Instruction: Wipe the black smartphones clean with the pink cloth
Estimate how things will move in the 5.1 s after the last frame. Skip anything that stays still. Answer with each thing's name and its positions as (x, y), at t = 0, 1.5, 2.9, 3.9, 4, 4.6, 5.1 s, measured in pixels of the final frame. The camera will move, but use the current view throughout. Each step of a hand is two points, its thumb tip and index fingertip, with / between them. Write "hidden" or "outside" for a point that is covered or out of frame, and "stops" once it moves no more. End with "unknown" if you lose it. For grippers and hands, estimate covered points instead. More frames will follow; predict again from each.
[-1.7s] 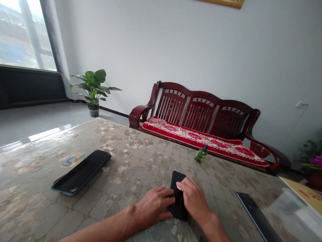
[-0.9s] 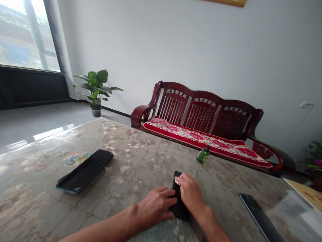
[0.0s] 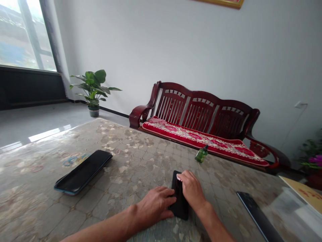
small pink cloth: (179, 177) (182, 176) (174, 183) (177, 189) (179, 185) (183, 179) (184, 180)
right hand: (183, 180)/(177, 181) (188, 180)/(179, 179) (180, 184)/(173, 187) (183, 192)/(175, 193) (184, 187)/(176, 188) (189, 183)/(180, 183) (190, 184)/(180, 183)

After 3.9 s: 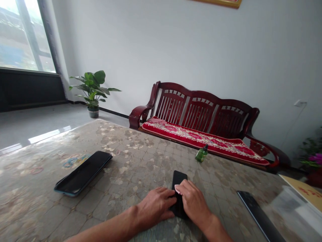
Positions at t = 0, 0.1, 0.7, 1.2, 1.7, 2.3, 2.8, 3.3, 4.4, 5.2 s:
black smartphone: (180, 194) (180, 194) (180, 194) (180, 194) (180, 194) (178, 195) (177, 191) (169, 183) (173, 185) (172, 185)
small pink cloth: (178, 189) (179, 185) (183, 179) (184, 180) (184, 193) (184, 192) (190, 187) (184, 186) (174, 183) (171, 180)
left hand: (176, 219)/(176, 208) (175, 217)/(176, 207) (175, 216)/(176, 207) (174, 216)/(176, 207) (175, 214)/(177, 205) (172, 182)/(189, 182) (165, 184)/(176, 174) (161, 200)/(162, 185) (166, 198)/(168, 198) (168, 201)/(169, 200)
right hand: (183, 191)/(175, 193) (184, 187)/(176, 188) (189, 182)/(180, 183) (190, 184)/(180, 182) (191, 197)/(181, 196) (187, 193)/(181, 196) (194, 189)/(186, 186) (188, 190)/(180, 186) (179, 184)/(172, 186) (176, 181)/(169, 184)

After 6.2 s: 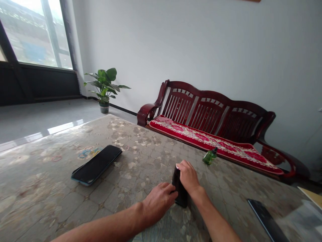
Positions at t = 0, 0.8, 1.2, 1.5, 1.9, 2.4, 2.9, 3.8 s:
small pink cloth: (178, 166) (184, 171) (184, 178) (186, 172) (186, 171) (184, 173) (181, 171) (182, 165)
right hand: (182, 169)/(176, 170) (190, 174)/(182, 173) (190, 180)/(182, 179) (191, 175)/(183, 174) (191, 174)/(183, 173) (190, 176)/(181, 175) (186, 173)/(178, 173) (186, 166)/(179, 165)

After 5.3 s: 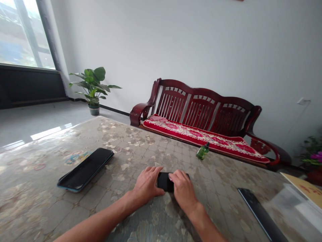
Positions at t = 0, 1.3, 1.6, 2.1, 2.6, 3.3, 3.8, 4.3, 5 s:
black smartphone: (172, 182) (173, 182) (174, 182) (173, 182) (173, 182) (175, 182) stops
small pink cloth: (171, 177) (178, 181) (170, 188) (172, 188) (182, 180) (190, 175) (183, 176) (190, 175) (187, 175)
left hand: (161, 192)/(163, 169) (162, 191)/(163, 171) (161, 191)/(163, 172) (162, 191)/(163, 173) (162, 191)/(163, 172) (161, 191)/(162, 175) (160, 188)/(169, 173) (164, 182)/(167, 179) (165, 180)/(167, 178)
right hand: (175, 179)/(169, 180) (184, 183)/(175, 183) (177, 190)/(169, 191) (178, 189)/(170, 191) (188, 184)/(179, 183) (192, 175)/(187, 171) (188, 178)/(180, 175) (196, 178)/(187, 174) (192, 180)/(184, 175)

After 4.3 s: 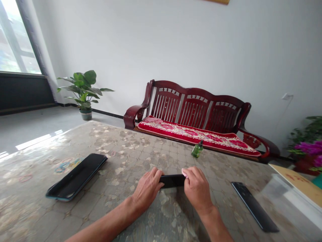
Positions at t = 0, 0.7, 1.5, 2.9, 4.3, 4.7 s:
black smartphone: (174, 181) (172, 180) (174, 178) (178, 172) (172, 175) (174, 173)
small pink cloth: (185, 173) (181, 174) (187, 172) (193, 167) (185, 170) (193, 167)
left hand: (160, 183)/(163, 179) (161, 180)/(163, 178) (163, 180)/(163, 180) (175, 172)/(176, 171) (173, 174)/(169, 177) (174, 169)/(171, 170)
right hand: (190, 176)/(182, 173) (187, 178)/(178, 174) (192, 175)/(184, 172) (197, 171)/(190, 162) (191, 176)/(182, 168) (194, 168)/(187, 164)

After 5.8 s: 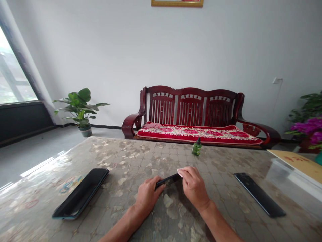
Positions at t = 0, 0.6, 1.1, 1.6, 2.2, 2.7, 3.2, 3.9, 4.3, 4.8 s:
black smartphone: (168, 180) (169, 179) (168, 179) (169, 178) (175, 175) (174, 176) (179, 187) (178, 198) (182, 193) (182, 194)
small pink cloth: (180, 173) (182, 171) (178, 173) (181, 170) (189, 169) (193, 167) (189, 169) (179, 166) (181, 182) (179, 180)
left hand: (162, 185)/(163, 186) (163, 185)/(163, 185) (162, 184)/(163, 184) (162, 183)/(162, 183) (172, 179)/(169, 181) (170, 180)/(169, 182) (173, 196)/(178, 189) (171, 224)/(181, 202) (180, 214)/(184, 200) (180, 215)/(186, 204)
right hand: (187, 175)/(177, 173) (186, 174)/(178, 171) (184, 175)/(175, 172) (186, 173)/(177, 171) (192, 172)/(185, 166) (192, 169)/(190, 164) (188, 170)/(186, 166) (179, 167)/(177, 164) (188, 184)/(179, 185) (186, 181)/(179, 185)

